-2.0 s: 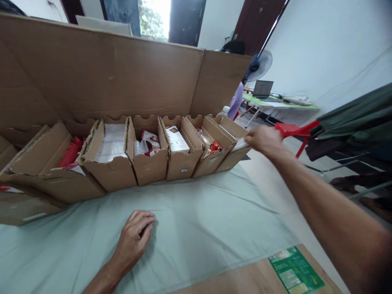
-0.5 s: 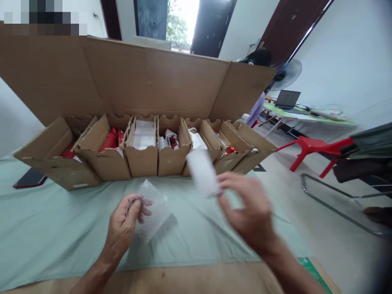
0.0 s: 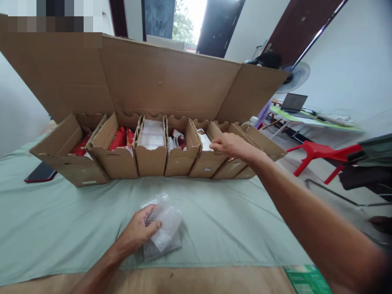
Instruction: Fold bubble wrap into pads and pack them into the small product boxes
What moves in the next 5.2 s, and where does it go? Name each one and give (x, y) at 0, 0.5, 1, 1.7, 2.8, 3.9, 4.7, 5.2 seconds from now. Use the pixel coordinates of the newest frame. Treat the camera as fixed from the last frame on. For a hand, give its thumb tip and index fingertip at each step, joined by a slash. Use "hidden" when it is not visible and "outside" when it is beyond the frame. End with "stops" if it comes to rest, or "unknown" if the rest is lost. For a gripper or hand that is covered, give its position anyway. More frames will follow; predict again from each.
bunch of bubble wrap pieces: (162, 227) (162, 227) (158, 219) (159, 217) (165, 249) (174, 242) (166, 230) (168, 238)
left hand: (161, 223)/(163, 213) (161, 228)/(159, 226) (150, 211)/(155, 201) (156, 216)/(157, 203) (153, 260)/(163, 246) (158, 257)/(168, 236) (151, 239)/(159, 222) (159, 254)/(163, 226)

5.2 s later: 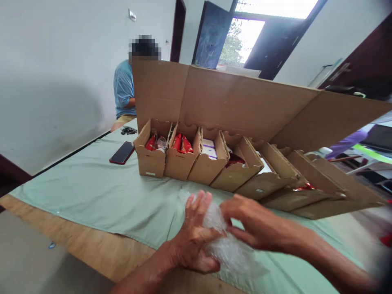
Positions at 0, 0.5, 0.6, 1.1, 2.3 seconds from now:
bunch of bubble wrap pieces: (232, 249) (225, 232) (223, 230) (227, 238) (96, 173)
left hand: (215, 262)/(222, 236) (221, 263)/(212, 201) (223, 263)/(215, 206) (216, 255)/(220, 225) (88, 184)/(73, 166)
right hand: (234, 225)/(234, 230) (161, 146)/(158, 147) (159, 149)/(157, 150) (204, 141)/(209, 145) (122, 183)/(114, 185)

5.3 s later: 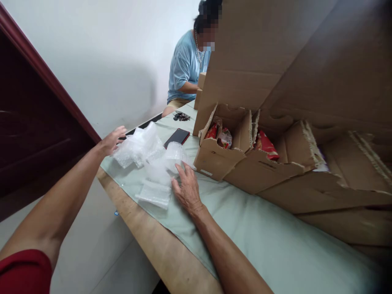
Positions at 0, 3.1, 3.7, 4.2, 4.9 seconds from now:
left hand: (124, 127)/(124, 126) outside outside/(302, 250) outside/(298, 256) (248, 257)/(258, 239)

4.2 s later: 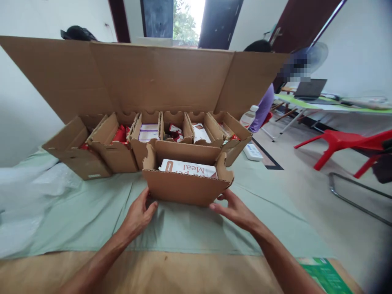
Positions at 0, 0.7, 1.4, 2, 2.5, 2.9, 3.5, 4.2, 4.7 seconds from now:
small cardboard box with Super Meal carton: (187, 176) (188, 164) (184, 163) (181, 172) (181, 172) (181, 172) (180, 170) stops
long bubble wrap sheet: hidden hidden (22, 178) outside (133, 230) (153, 283) (153, 283) (157, 263) (151, 265)
left hand: (156, 202)/(155, 187) (124, 209)/(130, 193) (26, 159)/(25, 159) outside (83, 228)/(84, 223) (89, 269)/(95, 247) (152, 195)/(150, 170) (132, 227)/(132, 232) outside/(115, 288)
right hand: (212, 198)/(209, 185) (199, 186)/(204, 186) (198, 185)/(202, 185) (218, 186)/(223, 174) (184, 238)/(186, 235) (194, 212)/(192, 211) (200, 184)/(200, 180) (189, 249)/(189, 255) outside

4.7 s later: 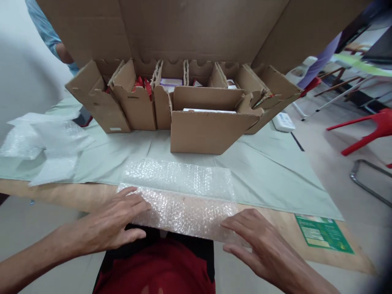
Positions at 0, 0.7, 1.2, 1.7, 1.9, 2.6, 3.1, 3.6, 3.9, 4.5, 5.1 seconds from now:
long bubble wrap sheet: (179, 200) (181, 199) (178, 200) (190, 198) (189, 197) (182, 218) (160, 213) (144, 172) (143, 174) (142, 180) (141, 184)
left hand: (142, 222)/(149, 210) (143, 195)/(143, 174) (140, 230)/(156, 201) (136, 189)/(134, 194) (141, 182)/(139, 179) (141, 157)/(146, 148) (151, 215)/(163, 207) (142, 203)/(145, 187) (139, 208)/(144, 200) (134, 210)/(139, 209) (139, 207)/(142, 198)
right hand: (230, 241)/(226, 227) (219, 198)/(223, 179) (227, 238)/(215, 227) (251, 210)/(249, 211) (238, 198)/(239, 194) (222, 248)/(219, 218) (177, 257)/(168, 250) (160, 185)/(163, 171) (164, 194)/(162, 173) (158, 195)/(150, 193) (156, 198)/(148, 195)

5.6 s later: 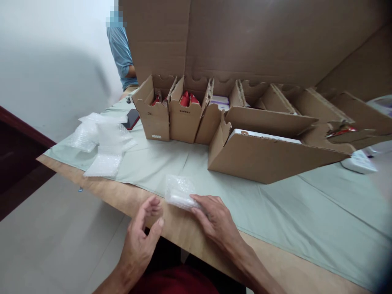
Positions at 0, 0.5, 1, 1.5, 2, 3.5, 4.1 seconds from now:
small cardboard box with Super Meal carton: (266, 149) (266, 149) (266, 149) (266, 149) (274, 150) (255, 152) (238, 157)
long bubble wrap sheet: (182, 194) (188, 234) (184, 227) (213, 233) outside (231, 133) (199, 148)
left hand: (161, 214)/(156, 197) (185, 224)/(191, 213) (183, 207)/(184, 206) (218, 250)/(219, 226) (233, 146)/(246, 142) (240, 163)/(232, 138) (214, 183)/(207, 161)
right hand: (192, 206)/(185, 199) (203, 212)/(197, 198) (196, 221)/(196, 224) (222, 232)/(219, 219) outside (304, 164)/(297, 153) (291, 198)/(294, 174)

